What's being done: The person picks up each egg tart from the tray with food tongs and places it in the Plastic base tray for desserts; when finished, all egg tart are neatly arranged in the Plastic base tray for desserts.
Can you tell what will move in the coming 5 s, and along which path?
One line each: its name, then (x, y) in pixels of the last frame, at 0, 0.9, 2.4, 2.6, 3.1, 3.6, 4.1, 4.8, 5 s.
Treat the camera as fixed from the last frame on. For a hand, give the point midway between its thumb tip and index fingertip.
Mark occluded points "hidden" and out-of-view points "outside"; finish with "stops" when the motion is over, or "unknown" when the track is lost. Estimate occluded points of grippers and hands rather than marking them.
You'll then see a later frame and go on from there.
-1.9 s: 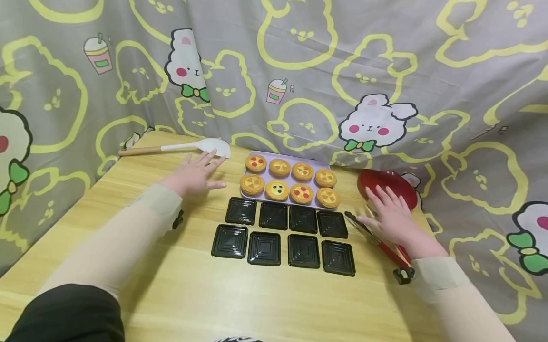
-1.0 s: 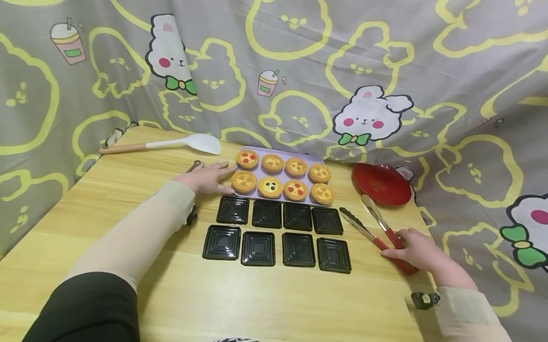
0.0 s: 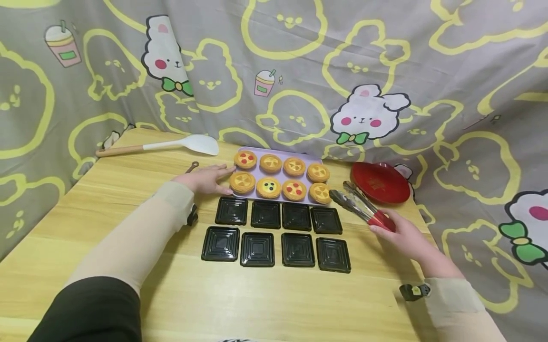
red-handled metal tongs: (365, 208) (346, 205) (360, 202) (339, 199) (318, 198) (321, 196) (329, 217) (326, 193) (307, 187)
egg tart with yellow fruit: (321, 194) (322, 193) (326, 219) stops
egg tart with red fruit: (294, 191) (294, 191) (294, 191) (294, 191) (294, 191) (296, 187) (297, 208) (295, 216) (295, 216)
right hand: (377, 220) (358, 213) (372, 213) (354, 208) (331, 206) (334, 203) (340, 222) (338, 203) (320, 195)

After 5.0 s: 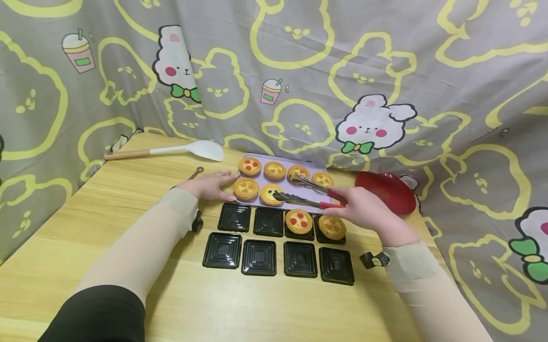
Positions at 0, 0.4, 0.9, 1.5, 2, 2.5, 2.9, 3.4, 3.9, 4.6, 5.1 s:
red-handled metal tongs: (312, 195) (294, 199) (292, 199) (295, 218) (294, 195) (272, 193) (268, 194) (267, 202) (261, 214) (309, 173) (342, 186)
egg tart with blueberries: (272, 195) (272, 194) (271, 193) (268, 214) stops
egg tart with yellow fruit: (246, 189) (246, 189) (246, 189) (246, 189) (246, 189) (246, 189) (245, 189) (238, 198) (233, 212) stops
right hand: (324, 203) (306, 205) (304, 204) (306, 222) (306, 204) (284, 198) (277, 198) (278, 205) (272, 216) (321, 180) (356, 194)

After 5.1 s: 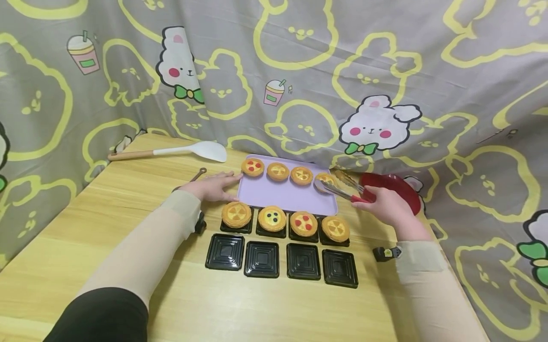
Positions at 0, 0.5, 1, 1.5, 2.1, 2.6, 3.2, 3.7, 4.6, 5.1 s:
red-handled metal tongs: (345, 187) (345, 190) (341, 187) (309, 193) (268, 243) (270, 232) (325, 184) (319, 190) (308, 222) (301, 255)
egg tart with yellow fruit: (325, 182) (326, 183) (321, 176) (277, 183) (230, 248) stops
egg tart with yellow fruit: (301, 176) (301, 176) (301, 176) (301, 176) (301, 176) (301, 176) (301, 176) (298, 180) (269, 218) (262, 254)
right hand: (360, 195) (357, 199) (353, 196) (320, 202) (278, 245) (281, 235) (338, 191) (331, 195) (323, 228) (314, 258)

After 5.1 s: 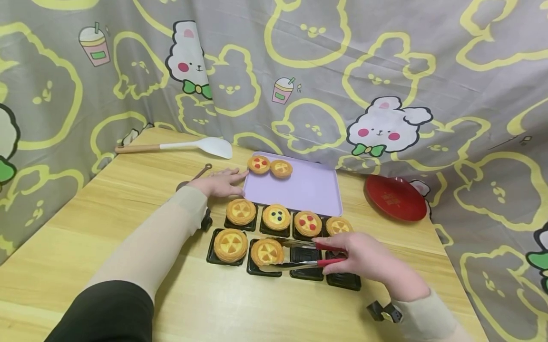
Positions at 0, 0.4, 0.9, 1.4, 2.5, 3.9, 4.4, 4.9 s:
red-handled metal tongs: (306, 255) (303, 256) (301, 259) (316, 191) (300, 175) (358, 252) (351, 269) (356, 254)
egg tart with yellow fruit: (281, 168) (281, 168) (281, 168) (281, 168) (281, 168) (314, 242) (308, 259) (307, 257)
right hand: (319, 259) (317, 261) (316, 261) (331, 204) (312, 184) (373, 260) (365, 277) (369, 262)

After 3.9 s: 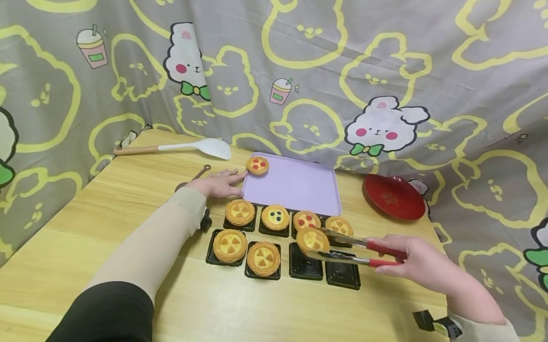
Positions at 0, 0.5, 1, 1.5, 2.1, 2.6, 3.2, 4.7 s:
red-handled metal tongs: (356, 251) (349, 268) (354, 253) (321, 191) (283, 168) (277, 171) (283, 169) (391, 270)
egg tart with yellow fruit: (313, 241) (307, 258) stops
egg tart with red fruit: (257, 165) (257, 165) (257, 165) (257, 165) (257, 165) (257, 166) (261, 163) (343, 254)
right hand: (371, 259) (363, 276) (368, 261) (336, 200) (295, 174) (287, 177) (292, 176) (405, 283)

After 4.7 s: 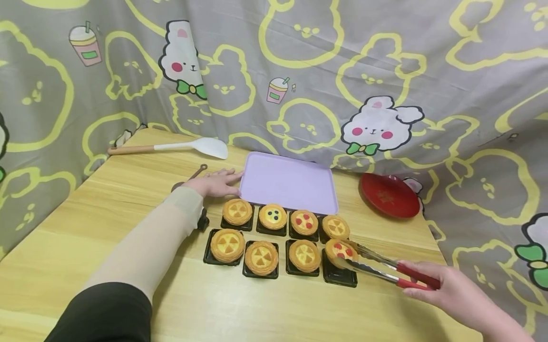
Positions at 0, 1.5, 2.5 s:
red-handled metal tongs: (387, 268) (383, 232) (378, 232)
egg tart with red fruit: (340, 253) (344, 265) (344, 265)
right hand: (401, 281) (398, 247) (389, 250)

